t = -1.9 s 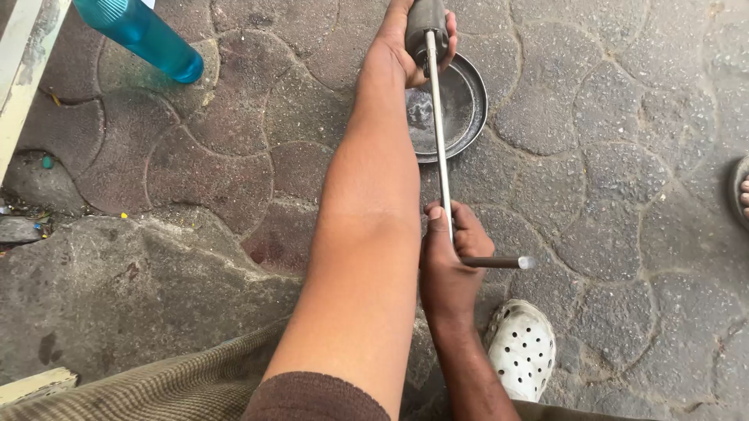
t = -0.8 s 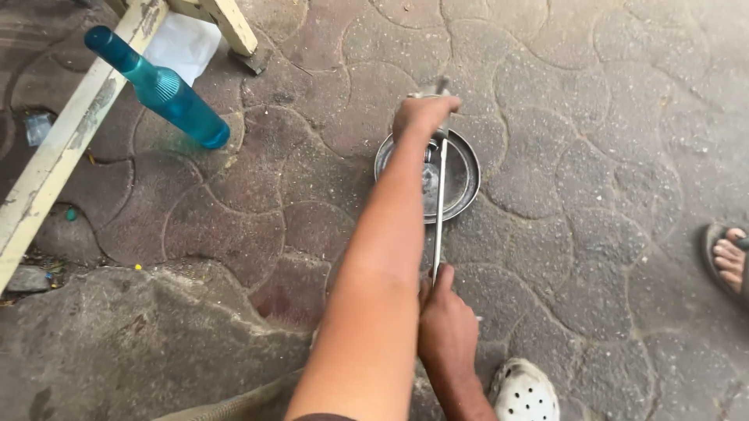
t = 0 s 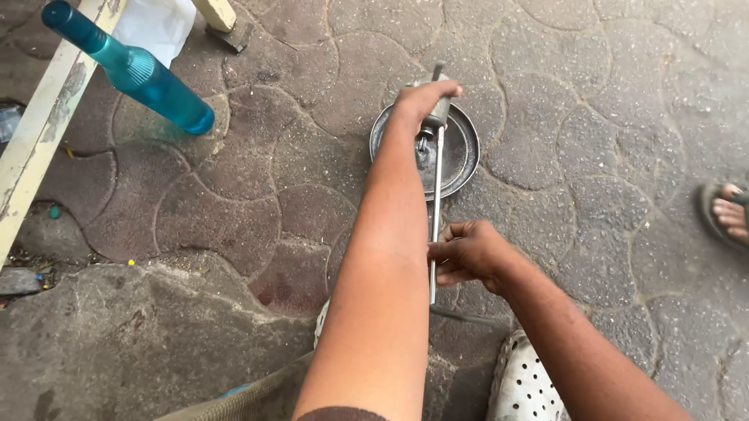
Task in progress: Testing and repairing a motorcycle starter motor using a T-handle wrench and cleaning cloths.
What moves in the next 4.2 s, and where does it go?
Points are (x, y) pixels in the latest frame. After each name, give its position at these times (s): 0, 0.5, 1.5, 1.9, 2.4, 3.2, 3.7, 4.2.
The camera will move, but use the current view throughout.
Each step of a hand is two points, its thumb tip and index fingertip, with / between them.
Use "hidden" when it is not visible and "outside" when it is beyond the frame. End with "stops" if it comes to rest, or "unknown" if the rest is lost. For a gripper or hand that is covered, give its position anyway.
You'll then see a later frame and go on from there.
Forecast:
steel T-handle wrench: (437, 216) (446, 224) (436, 222) (440, 225) (446, 226) (443, 230) (455, 229) (447, 232)
right hand: (431, 249)/(436, 251) (430, 244)/(426, 243) (428, 240)/(429, 239) (429, 241)/(437, 241) (432, 227)/(428, 231) (435, 227)/(442, 227) (446, 229)/(442, 228) (447, 235)/(437, 229)

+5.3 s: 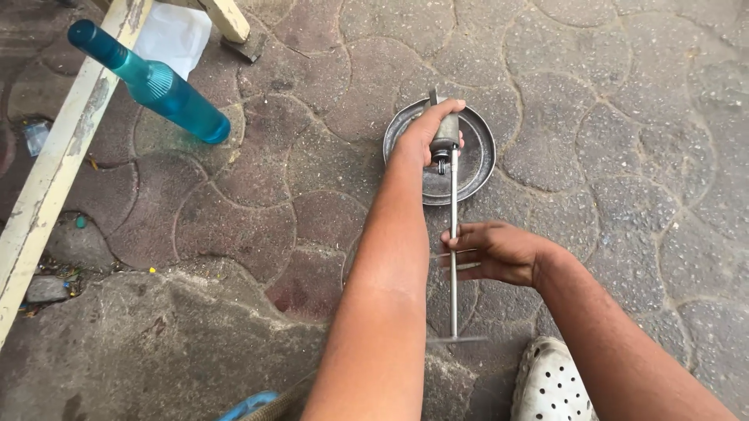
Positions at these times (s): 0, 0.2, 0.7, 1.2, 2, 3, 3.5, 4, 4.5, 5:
grey cylindrical starter motor: (445, 131) (446, 132) (446, 129) (440, 132) (435, 133) hidden hidden (417, 141) (419, 128) (420, 129)
steel T-handle wrench: (454, 241) (452, 242) (463, 240) (452, 239) (444, 234) (445, 225) (446, 236) (439, 224) stops
right hand: (450, 238)/(442, 240) (450, 244)/(441, 243) (447, 240)/(452, 244) (447, 225)/(440, 236) (442, 240)/(437, 235) (439, 239)/(441, 234) (435, 240)/(437, 239) (425, 237)/(429, 237) (419, 231)/(427, 237) (423, 223)/(425, 233)

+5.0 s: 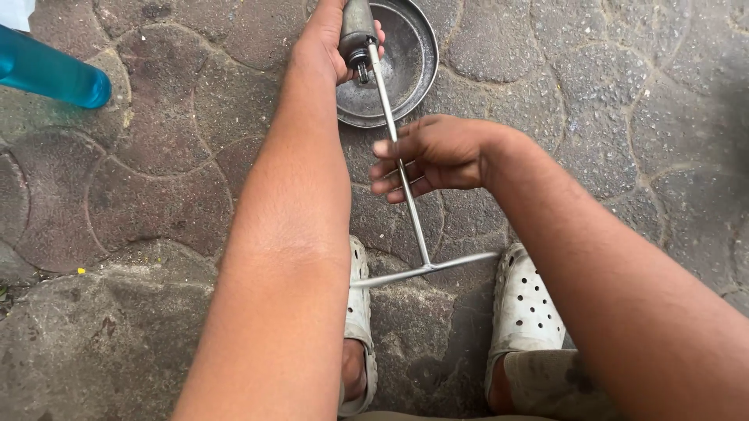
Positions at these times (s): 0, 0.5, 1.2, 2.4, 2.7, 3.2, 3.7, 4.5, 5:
steel T-handle wrench: (398, 152) (392, 152) (406, 163) (383, 164) (394, 170) (395, 169) (394, 166) (420, 166) (404, 162)
left hand: outside/(367, 13) outside/(371, 11) outside outside/(371, 4) outside/(371, 10) outside/(370, 15) outside/(378, 7) outside outside
right hand: (376, 150)/(383, 161) (377, 149)/(378, 153) (386, 143)/(385, 155) (374, 163)/(374, 165) (384, 177)/(386, 182) (380, 175)/(385, 182) (379, 174)/(383, 188) (405, 175)/(411, 177) (392, 165)/(391, 170)

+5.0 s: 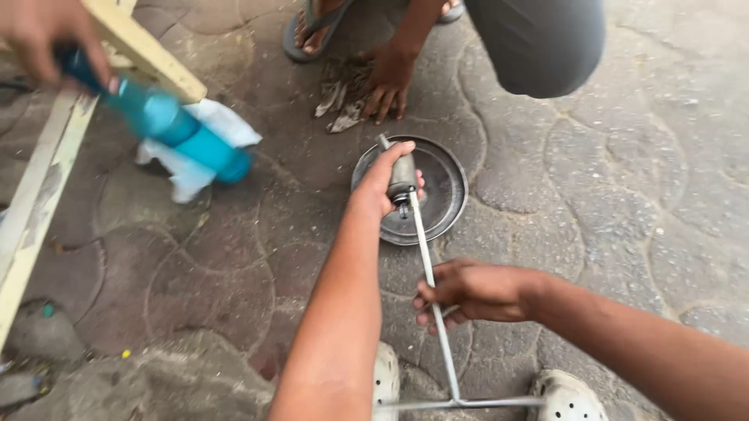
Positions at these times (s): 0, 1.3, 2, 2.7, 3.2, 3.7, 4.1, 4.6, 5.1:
right hand: (422, 295)/(420, 298) (428, 296)/(426, 300) (430, 305)/(426, 297) (437, 302)/(425, 302) (435, 303)/(422, 298) (441, 305)/(435, 303) (436, 311)/(426, 304) (438, 310)/(435, 306) (431, 300)/(429, 308)

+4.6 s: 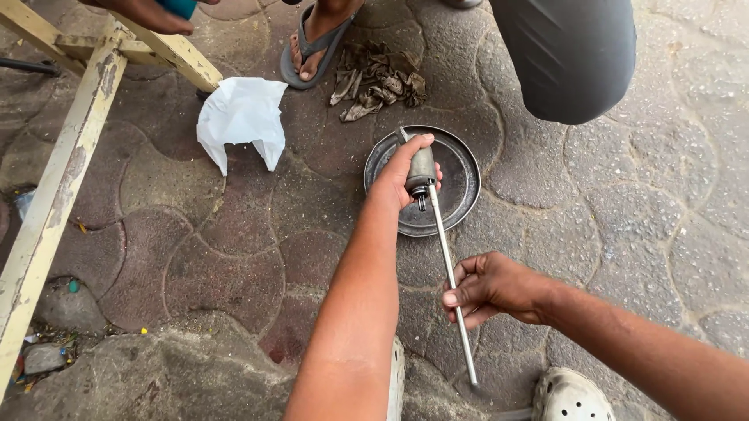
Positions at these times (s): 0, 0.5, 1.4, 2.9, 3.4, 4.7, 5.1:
right hand: (449, 296)/(445, 292) (441, 286)/(439, 294) (439, 289)/(434, 289) (443, 280)/(433, 282) (455, 282)/(438, 279) (444, 285)/(436, 284) (448, 279)/(437, 279)

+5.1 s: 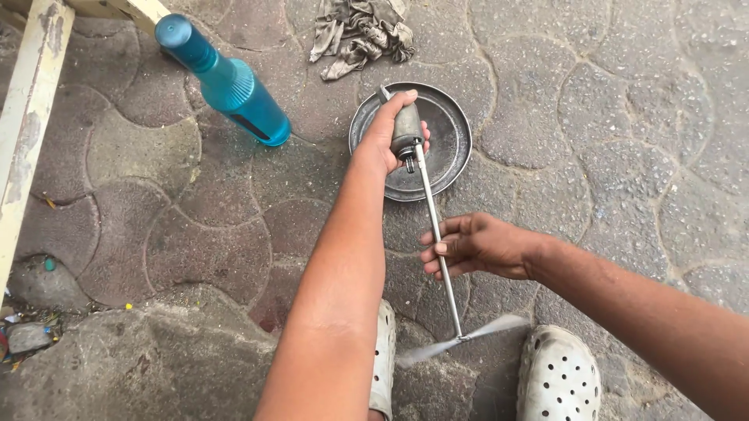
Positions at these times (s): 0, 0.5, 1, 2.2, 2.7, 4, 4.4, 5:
right hand: (438, 242)/(426, 242) (436, 245)/(424, 244) (435, 241)/(421, 242) (426, 239)/(428, 249) (438, 242)/(427, 246) (437, 240)/(438, 251) (436, 241)/(435, 250) (439, 244)/(441, 248)

